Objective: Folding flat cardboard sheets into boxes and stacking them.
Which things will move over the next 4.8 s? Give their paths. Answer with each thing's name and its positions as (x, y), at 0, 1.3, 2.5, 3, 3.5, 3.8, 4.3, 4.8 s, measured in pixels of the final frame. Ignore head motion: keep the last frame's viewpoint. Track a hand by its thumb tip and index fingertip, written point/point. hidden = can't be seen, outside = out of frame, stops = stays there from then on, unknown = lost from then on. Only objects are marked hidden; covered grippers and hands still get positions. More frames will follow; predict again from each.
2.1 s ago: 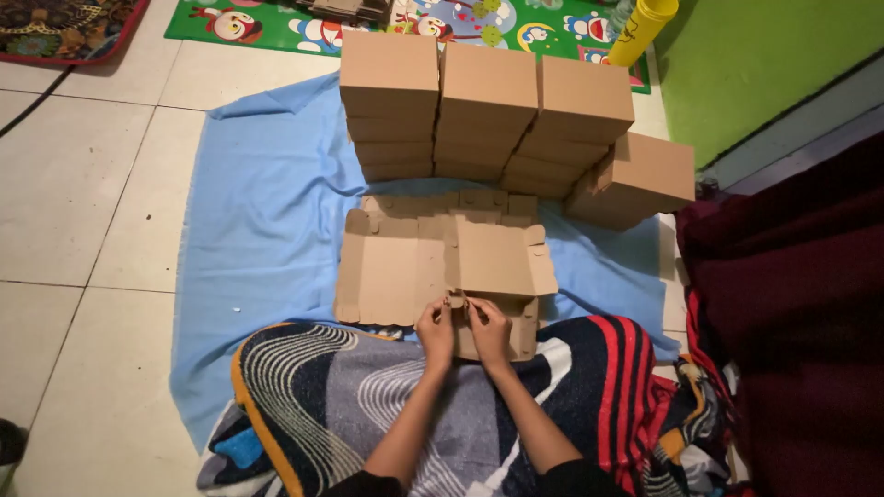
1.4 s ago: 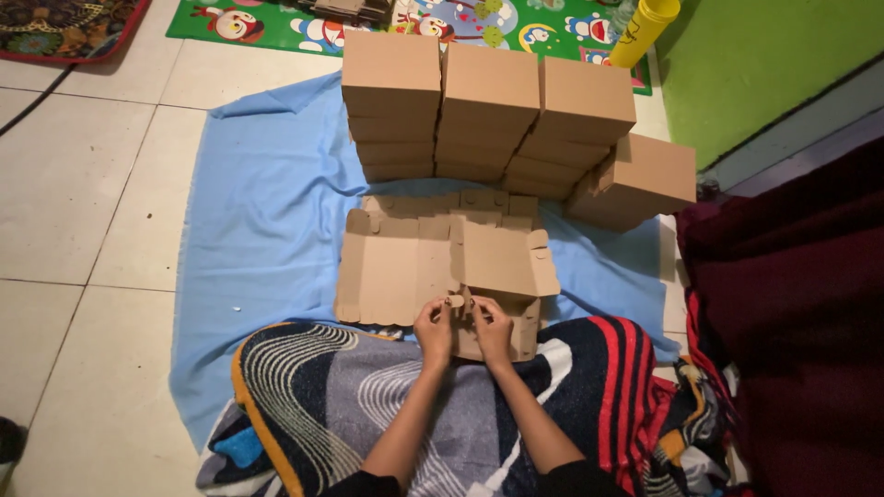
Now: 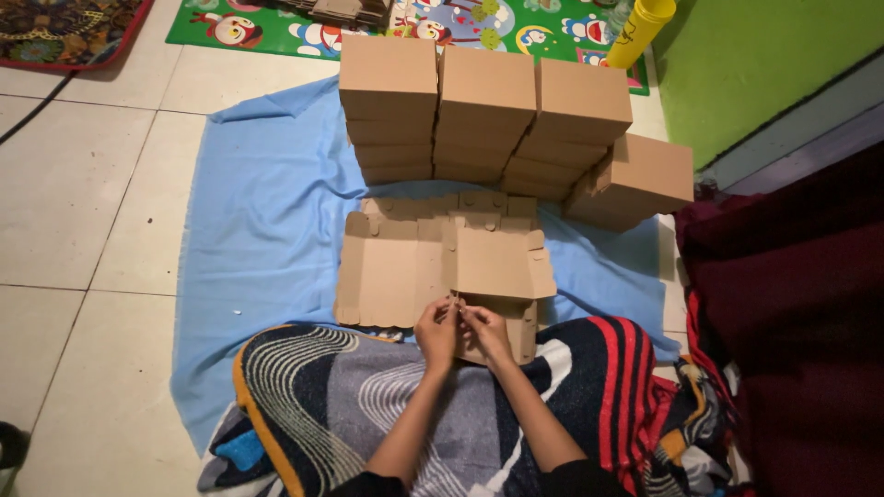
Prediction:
brown folded cardboard box: (496, 286) (503, 267) (440, 295) (439, 287) stops
left hand: (458, 304)/(451, 301) (443, 303)/(448, 277) (455, 320)/(453, 316) (466, 317)/(464, 317) (468, 323)/(469, 317) stops
right hand: (462, 310)/(463, 308) (555, 277)/(566, 264) (488, 311)/(487, 308) (496, 308)/(497, 308) (488, 310)/(487, 311) (485, 312)/(484, 314) stops

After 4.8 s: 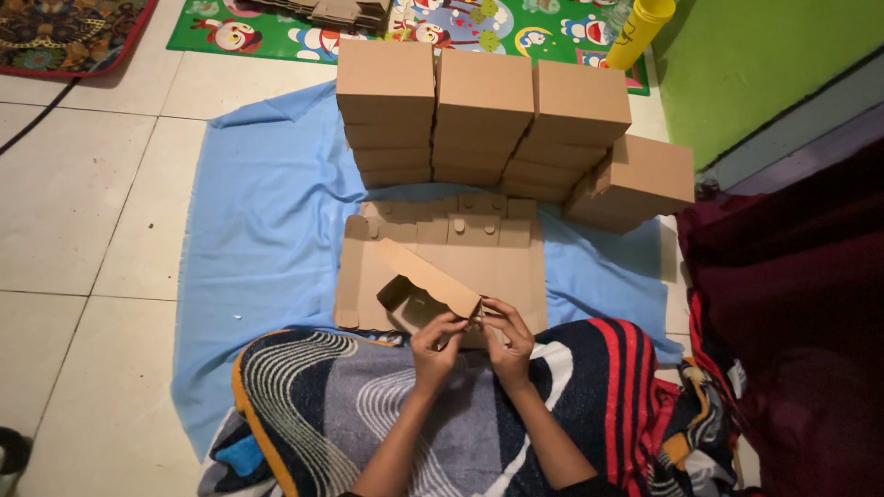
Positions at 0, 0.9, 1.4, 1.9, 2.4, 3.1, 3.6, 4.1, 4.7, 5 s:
brown folded cardboard box: (432, 295) (436, 294) (454, 297) (476, 307) (476, 309) (491, 310) (499, 315) (495, 312) (496, 313) (501, 304)
left hand: (465, 329)/(467, 323) (469, 337)/(478, 321) (449, 312)/(445, 301) (433, 310)/(408, 278) (428, 306)/(429, 295) (446, 307)/(448, 302) (464, 318)/(469, 316) (447, 313)/(452, 303) (442, 308)/(453, 302) (463, 314)/(467, 312)
right hand: (479, 321)/(477, 320) (478, 323)/(485, 323) (501, 308)/(516, 298) (536, 292)/(538, 287) (533, 290)/(535, 283) (454, 341)/(456, 325) (473, 343)/(474, 339) (472, 334)/(469, 334) (471, 332)/(473, 335) (490, 319)/(493, 316)

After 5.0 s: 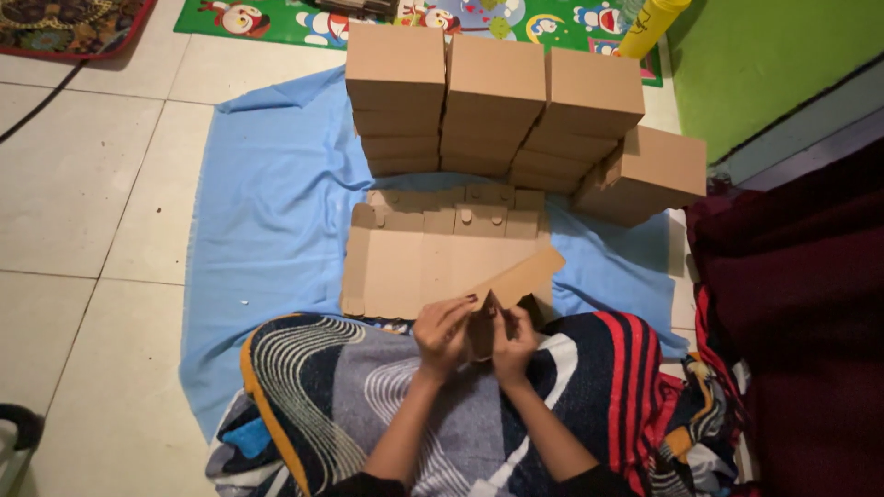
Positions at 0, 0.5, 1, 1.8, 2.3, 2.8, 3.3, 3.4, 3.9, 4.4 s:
brown folded cardboard box: (508, 300) (511, 306) (507, 304) (503, 307) (500, 309) (510, 312) (488, 292) (489, 291) (479, 296) (477, 297)
left hand: (471, 308)/(475, 307) (472, 311)/(477, 312) (471, 315)/(474, 312) (471, 323)/(464, 314) (476, 322)/(458, 300) (471, 328)/(472, 303) (444, 308)/(432, 280) (447, 307)/(437, 278) (431, 296)/(429, 286) (446, 302)/(424, 291)
right hand: (496, 314)/(500, 312) (489, 320)/(488, 319) (484, 321)/(482, 318) (480, 332)/(490, 309) (546, 304)/(552, 292) (570, 284)/(552, 290) (530, 301)/(536, 291) (528, 303)/(534, 292) (520, 307)/(526, 290) (514, 308)/(524, 294)

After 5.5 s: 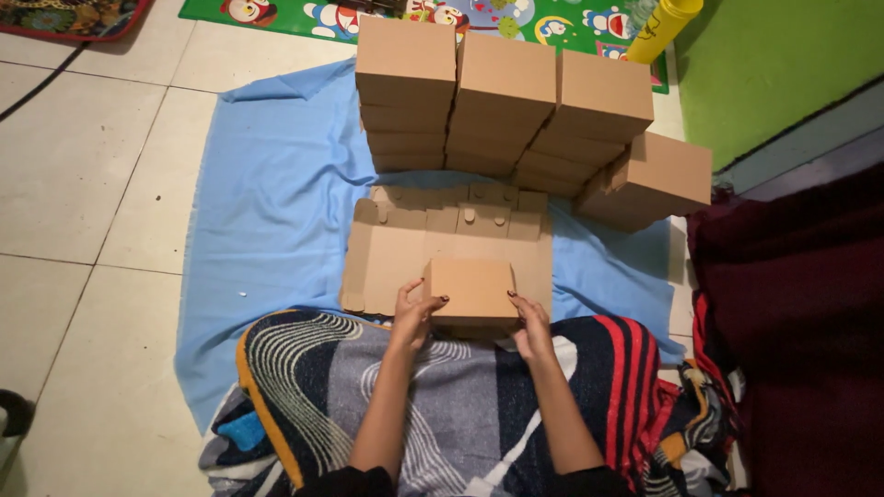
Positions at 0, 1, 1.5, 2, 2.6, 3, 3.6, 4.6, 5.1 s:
brown folded cardboard box: (470, 294) (473, 289) (470, 288) (470, 288) (472, 280) (487, 276) (667, 235) (706, 148) (706, 148)
flat die-cut cardboard sheet: (442, 254) (442, 254) (442, 254) (442, 254) (442, 254) (442, 254) (442, 254) (442, 254) (462, 269)
left hand: (446, 301)/(422, 279) (446, 290)/(430, 276) (445, 289)/(417, 279) (439, 289)/(417, 278) (444, 290)/(433, 270) (449, 287)/(442, 268) (445, 289)/(440, 279) (434, 284)/(430, 275) (420, 294)/(396, 279)
right hand: (513, 295)/(521, 299) (514, 293)/(520, 301) (507, 292)/(519, 297) (506, 293)/(519, 298) (505, 285)/(528, 277) (527, 280)/(555, 272) (695, 259)/(712, 277) (767, 223)/(796, 238) (523, 282)/(558, 273)

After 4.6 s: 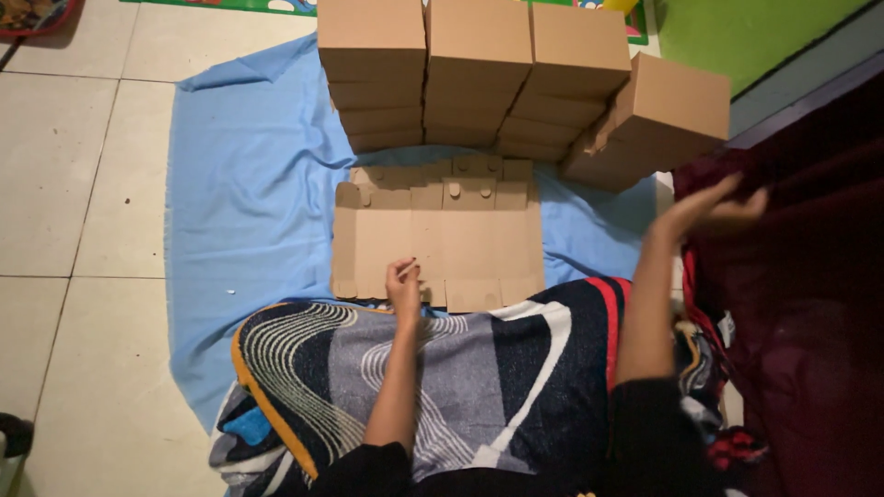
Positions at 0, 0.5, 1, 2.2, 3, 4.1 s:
flat die-cut cardboard sheet: (438, 244) (432, 254) (440, 253) (444, 253) (474, 250) (532, 283)
left hand: (415, 269)/(410, 260) (401, 280)/(375, 267) (370, 266)/(324, 258) (371, 244)/(355, 220) (413, 270)/(418, 244) (437, 274)/(458, 252)
right hand: (738, 179)/(766, 192) (505, 259)/(539, 246) (503, 262)/(531, 248) (500, 260)/(526, 239) (439, 221)/(410, 222) (652, 117)/(654, 126)

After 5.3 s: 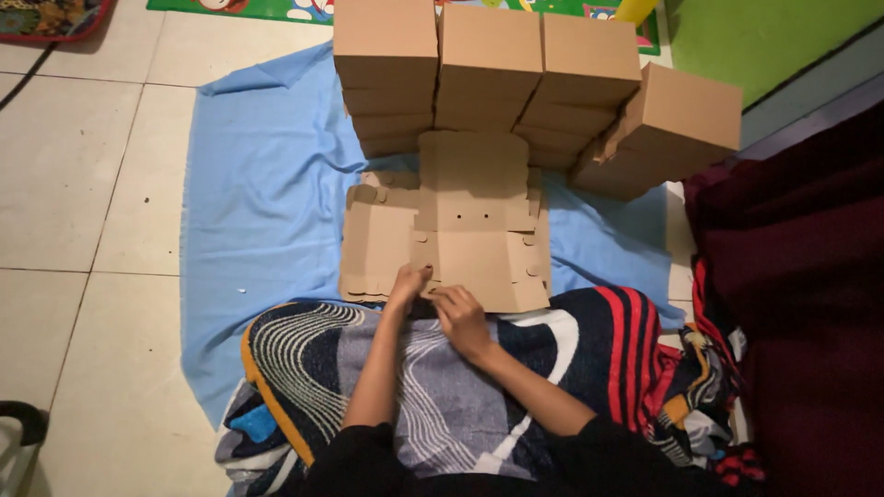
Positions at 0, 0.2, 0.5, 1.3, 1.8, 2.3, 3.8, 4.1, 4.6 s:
flat die-cut cardboard sheet: (477, 228) (477, 228) (475, 228) (476, 226) (476, 225) (476, 225) (470, 225) (446, 228) (443, 227)
left hand: (430, 269)/(423, 267) (427, 271)/(420, 267) (424, 270)/(417, 274) (435, 282)/(434, 282) (434, 281)/(432, 281) (436, 284)/(434, 283) (429, 272)/(432, 258) (402, 276)/(402, 267) (482, 301)/(479, 298)
right hand: (434, 304)/(428, 300) (442, 297)/(437, 295) (450, 286)/(456, 292) (453, 290)/(455, 292) (453, 287)/(450, 284) (450, 292)/(451, 276) (533, 264)/(539, 261) (516, 278)/(521, 268) (504, 279)/(506, 277)

